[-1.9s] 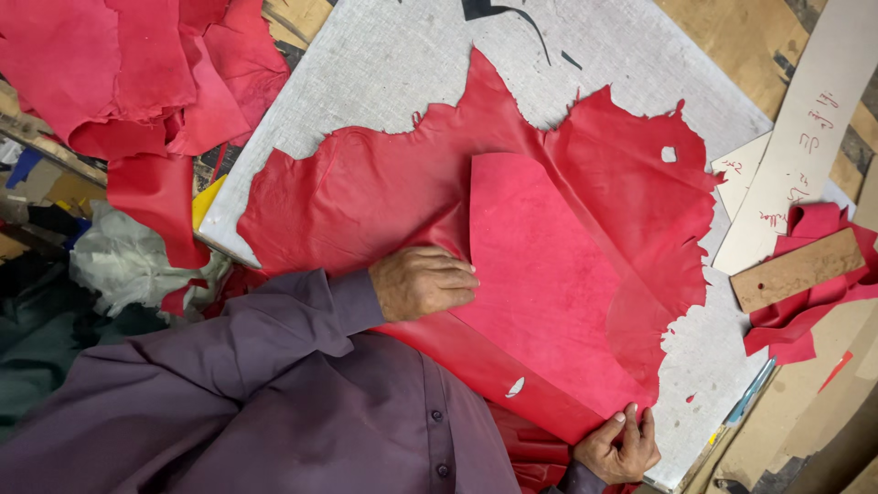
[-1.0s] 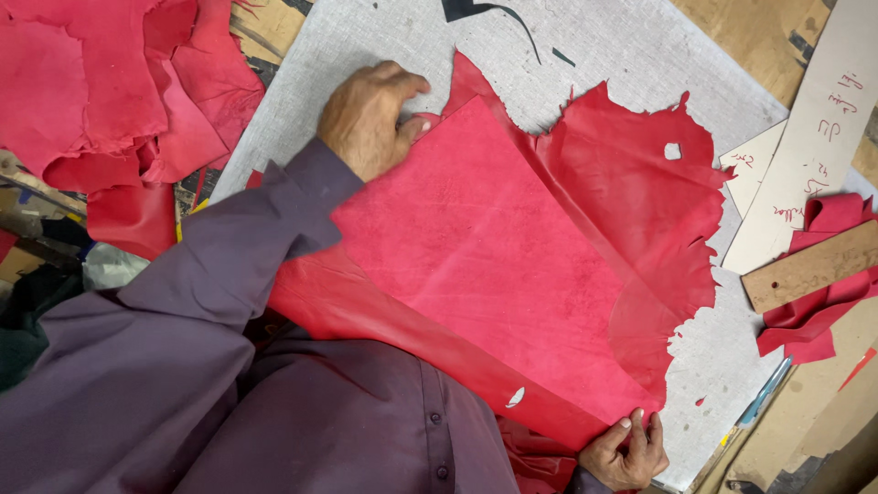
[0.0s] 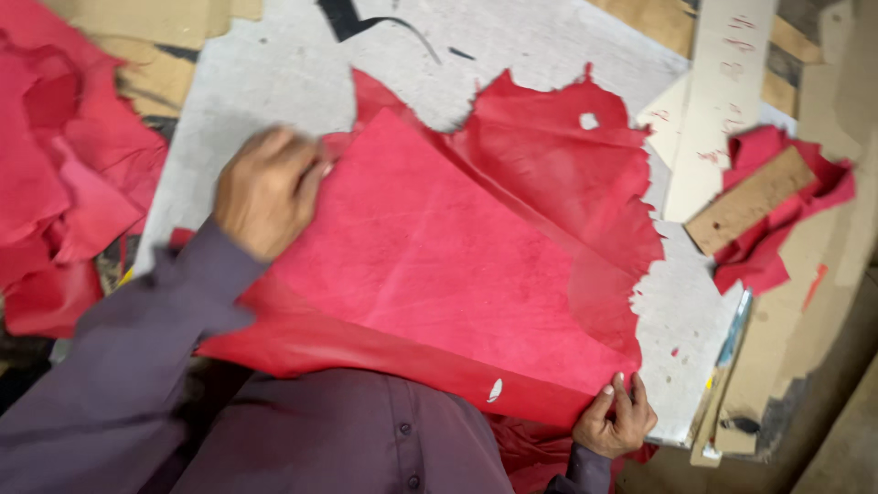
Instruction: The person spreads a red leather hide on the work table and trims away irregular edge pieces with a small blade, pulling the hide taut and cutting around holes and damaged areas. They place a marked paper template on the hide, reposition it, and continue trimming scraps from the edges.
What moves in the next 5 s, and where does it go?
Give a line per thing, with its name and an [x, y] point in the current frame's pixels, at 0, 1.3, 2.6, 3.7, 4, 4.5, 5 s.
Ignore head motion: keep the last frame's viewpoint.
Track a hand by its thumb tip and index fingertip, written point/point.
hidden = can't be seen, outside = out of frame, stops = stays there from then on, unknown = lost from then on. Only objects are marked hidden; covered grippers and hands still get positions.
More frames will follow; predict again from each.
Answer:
red leather hide: [528, 192] [536, 187] [429, 310] [442, 354] [525, 193] stops
left hand: [317, 168]/[315, 161] [307, 290]/[292, 251] [370, 437]/[366, 408] outside [290, 491]/[287, 464] [265, 347]/[254, 335] [377, 306]/[370, 269]
right hand: [609, 387]/[619, 375] [616, 400]/[627, 385] [568, 470]/[570, 444] outside/[559, 475] [576, 469]/[591, 468] [694, 397]/[713, 389] [725, 329]/[738, 317]

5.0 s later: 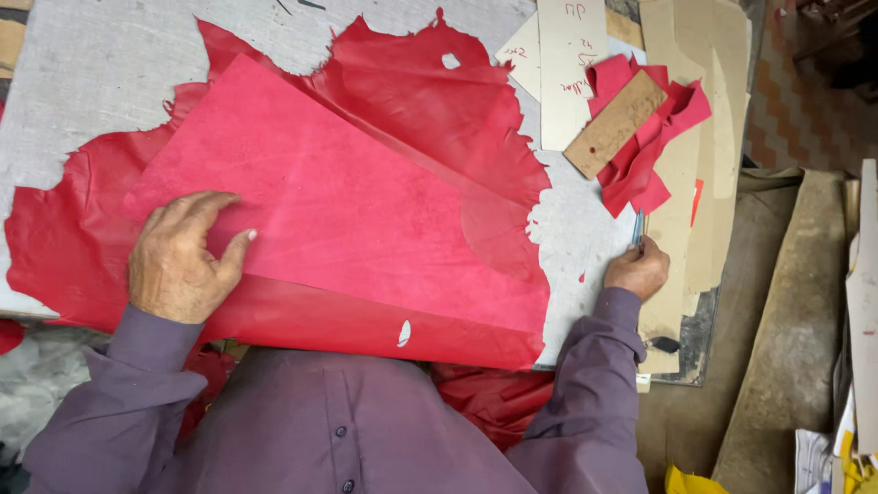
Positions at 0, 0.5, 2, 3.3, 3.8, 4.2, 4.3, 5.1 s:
small blue-handled blade: [639, 233] [629, 150] outside [610, 33] [614, 28] [609, 30] [606, 33] [598, 54]
small marked paper template: [521, 58] [521, 58] [578, 12] [588, 48] stops
long marked paper template: [572, 62] [572, 62] outside outside stops
left hand: [247, 236]/[230, 195] [319, 212]/[307, 169] [377, 223]/[365, 169] [376, 223]/[360, 172] [376, 220]/[366, 168] stops
right hand: [634, 245]/[643, 232] [609, 154]/[624, 144] [570, 10]/outside [586, 68]/[599, 28] [587, 62]/[598, 34] [589, 73]/[598, 40] [590, 75]/[601, 45] [586, 81]/[608, 51]

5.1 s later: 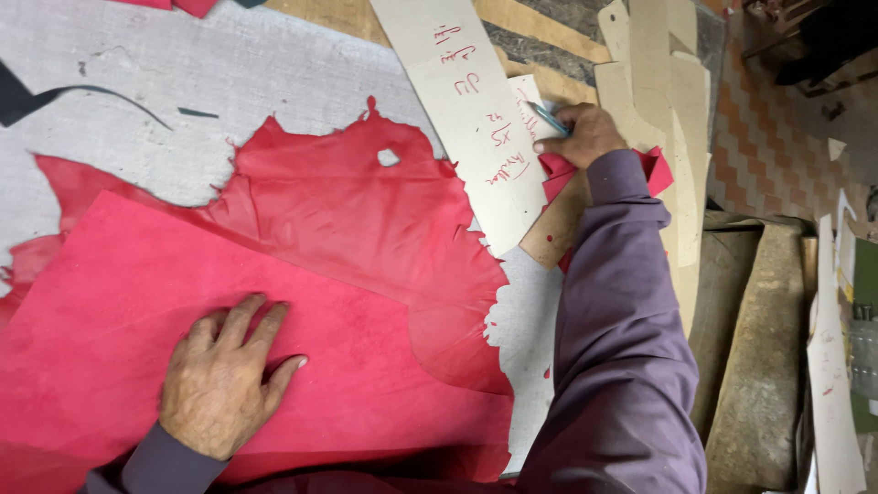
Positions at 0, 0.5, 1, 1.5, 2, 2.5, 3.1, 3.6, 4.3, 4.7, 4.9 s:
small blue-handled blade: [549, 118] [615, 151] [467, 297] [451, 286] [492, 242] [352, 300] outside outside [166, 129] outside outside
small marked paper template: [532, 113] [496, 168] [366, 246] [356, 271] [467, 138] [466, 130] stops
left hand: [295, 360]/[280, 297] [288, 345]/[259, 272] [307, 291]/[296, 248] [306, 260]/[320, 214] [234, 199]/[223, 169] [107, 428]/[75, 412] [131, 411]/[52, 383] [143, 412]/[65, 375] [146, 410]/[75, 376] [139, 415]/[60, 376] [139, 424]/[53, 379]
right hand: [537, 147]/[559, 114] [572, 150]/[597, 121] [442, 264]/[462, 263] [424, 267]/[448, 234] [487, 213]/[482, 211] [341, 282]/[325, 255] [5, 355]/outside outside [186, 115]/[162, 125] [28, 290]/[13, 260] outside

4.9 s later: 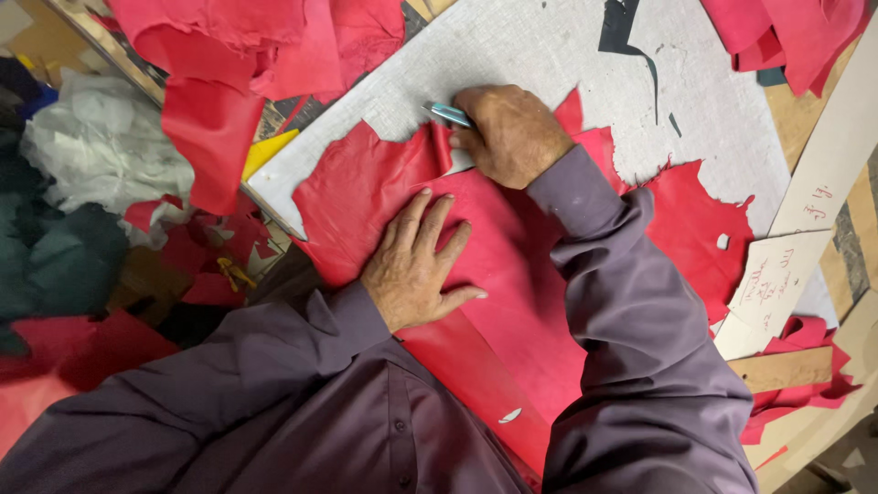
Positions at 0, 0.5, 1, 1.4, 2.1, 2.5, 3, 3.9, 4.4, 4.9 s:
small blue-handled blade: [450, 114] [527, 226] [406, 212] [404, 214] [445, 316] [432, 297] [482, 366] outside outside [613, 432]
left hand: [480, 292]/[464, 222] [376, 203]/[394, 176] [378, 207]/[427, 183] [376, 211]/[415, 192] [381, 219]/[418, 191] [407, 303]/[434, 265] [397, 301]/[421, 266] [338, 274]/[339, 242] [551, 385]/[568, 373] [602, 364]/[625, 352]
right hand: [454, 140]/[466, 124] [520, 237]/[528, 216] [414, 236]/[417, 211] [412, 245]/[410, 221] [449, 328]/[451, 323] [438, 324]/[440, 296] [483, 384]/[489, 364] outside outside [605, 433]/[625, 428]

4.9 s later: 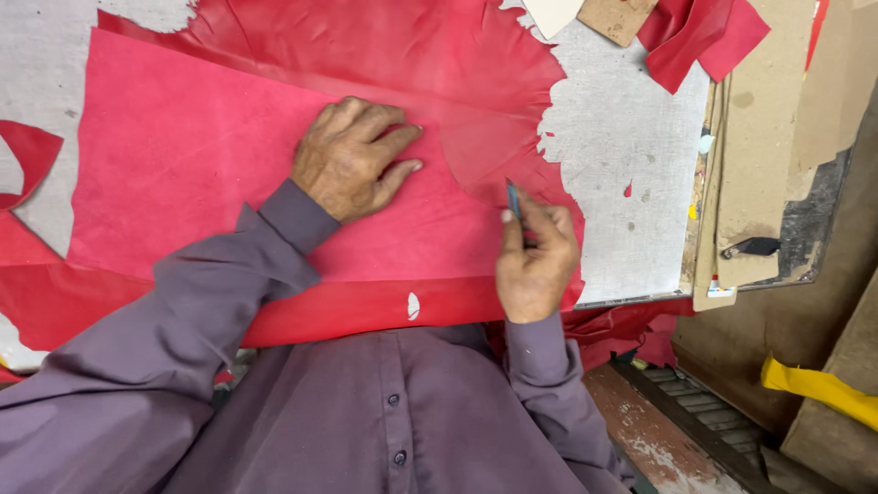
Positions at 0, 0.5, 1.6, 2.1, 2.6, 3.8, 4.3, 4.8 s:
red leather hide: [425, 69] [425, 69] [425, 69] [425, 69] [425, 69] [425, 69] [425, 69] [382, 33]
pink-red suede pattern panel: [274, 172] [274, 172] [274, 172] [274, 172] [274, 172] [274, 172] [314, 193] [288, 188]
small blue-handled blade: [516, 203] [442, 158] [527, 221] [666, 235] [225, 67] [436, 120] [535, 190] [447, 121]
smooth red leather panel: hidden hidden hidden hidden hidden hidden [174, 105] [160, 50]
left hand: [414, 164]/[414, 130] [416, 179]/[421, 129] [429, 199]/[422, 131] [404, 180]/[405, 130] [212, 118]/[161, 67] [221, 130]/[133, 66] [193, 145]/[148, 100] [152, 69]/[169, 56]
right hand: [513, 213]/[521, 187] [444, 167]/[448, 133] [555, 245]/[532, 212] [677, 249]/[663, 228] [249, 79]/[214, 47] [464, 131]/[446, 122] [519, 186]/[535, 169] [434, 133]/[431, 101]

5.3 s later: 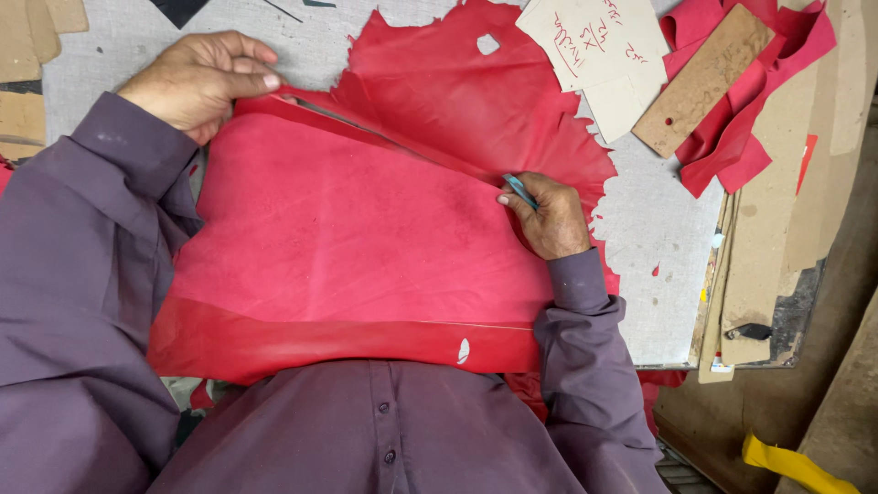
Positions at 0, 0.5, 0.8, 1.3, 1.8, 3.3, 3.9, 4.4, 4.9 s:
red leather hide: [460, 117] [458, 119] [472, 120] [488, 114] [392, 344] stops
pink-red suede pattern panel: [377, 233] [372, 235] [338, 243] [350, 241] [354, 232] [358, 238] [543, 286] [353, 101] hidden
small blue-handled blade: [520, 189] [521, 190] [372, 122] [382, 139] [639, 217] [606, 289] [612, 286] [604, 279] [603, 285]
smooth red leather panel: [322, 107] [326, 114] [320, 116] [327, 128] [336, 124] [318, 134] [455, 284] [292, 148] hidden
left hand: [284, 75]/[289, 56] [292, 105]/[279, 47] [295, 127]/[249, 51] [282, 139]/[261, 85] [253, 193]/[211, 141] [187, 269]/[192, 251] [433, 285]/[420, 245] [282, 81]/[291, 17] [342, 16]/outside
right hand: [499, 196]/[510, 187] [499, 193]/[509, 182] [342, 151]/[333, 87] [347, 156]/[355, 155] [618, 202]/[634, 183] [592, 273]/[609, 271] [595, 273]/[611, 271] [588, 261]/[608, 270] [591, 266]/[609, 272]

